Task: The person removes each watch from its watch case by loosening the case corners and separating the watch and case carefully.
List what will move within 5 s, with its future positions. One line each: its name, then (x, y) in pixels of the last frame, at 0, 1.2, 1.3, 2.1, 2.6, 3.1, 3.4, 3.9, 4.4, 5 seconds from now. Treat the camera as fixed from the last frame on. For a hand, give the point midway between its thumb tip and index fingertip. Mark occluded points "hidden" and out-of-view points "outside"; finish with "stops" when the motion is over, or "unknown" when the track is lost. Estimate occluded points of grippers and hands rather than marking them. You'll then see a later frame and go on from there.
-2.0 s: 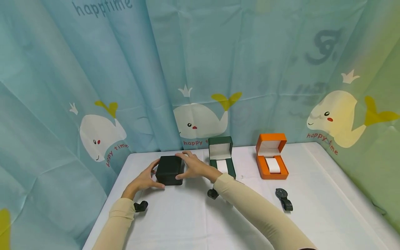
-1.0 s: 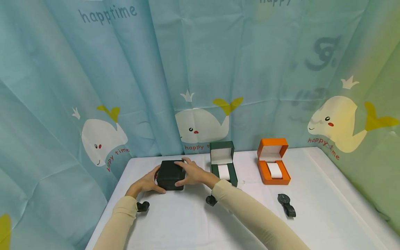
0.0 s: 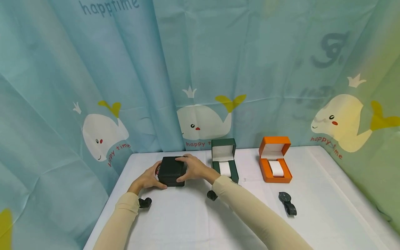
right hand: (175, 170) (175, 166) (175, 165) (176, 157) (179, 147) stops

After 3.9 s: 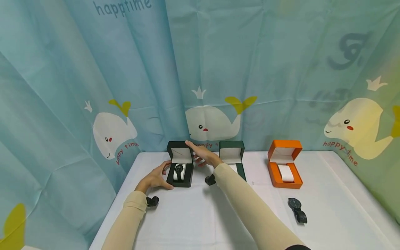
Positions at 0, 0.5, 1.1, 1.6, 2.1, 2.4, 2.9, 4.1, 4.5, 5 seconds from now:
right hand: (189, 146) (188, 145) (187, 145) (187, 149) (190, 157) (190, 163) (187, 168) stops

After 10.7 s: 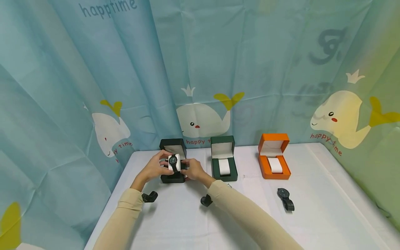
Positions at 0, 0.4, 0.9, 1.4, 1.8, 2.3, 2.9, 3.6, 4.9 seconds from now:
black watch with slim strap: (173, 161) (172, 162) (172, 161) (172, 161) (174, 162) (177, 163) (180, 163) (182, 163) (184, 162)
white watch cushion: (174, 162) (173, 163) (173, 162) (174, 163) (175, 164) (178, 164) (180, 164) stops
left hand: (172, 164) (171, 165) (171, 165) (171, 165) (173, 166) (176, 166) (179, 166) stops

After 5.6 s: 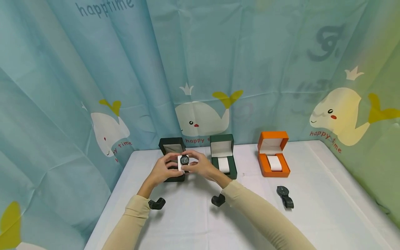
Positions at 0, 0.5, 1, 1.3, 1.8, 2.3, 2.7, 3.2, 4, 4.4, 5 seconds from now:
black watch with slim strap: (185, 161) (185, 162) (186, 163) (187, 162) (192, 160) (194, 159) (195, 161) (195, 161) (195, 161) (194, 160) (193, 164)
white watch cushion: (182, 164) (182, 165) (182, 165) (183, 166) (179, 165) (178, 165) (178, 166) (178, 166) (176, 164) (175, 163) (173, 161)
left hand: (181, 164) (181, 165) (181, 165) (182, 166) (177, 166) (176, 166) (176, 167) (176, 167) (174, 165) (172, 163) (170, 161)
right hand: (181, 161) (181, 162) (182, 163) (183, 164) (189, 161) (190, 158) (191, 160) (192, 161) (192, 161) (192, 161) (191, 166)

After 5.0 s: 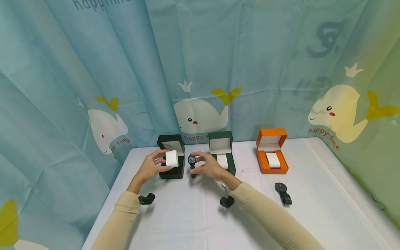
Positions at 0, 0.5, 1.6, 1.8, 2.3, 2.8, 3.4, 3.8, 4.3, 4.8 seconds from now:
black watch with slim strap: (192, 162) (187, 172) (179, 187) (176, 188) (172, 191) (174, 194) stops
right hand: (190, 164) (185, 174) (176, 189) (173, 190) (169, 194) (170, 196) (172, 195) (172, 195) (171, 192) (172, 191)

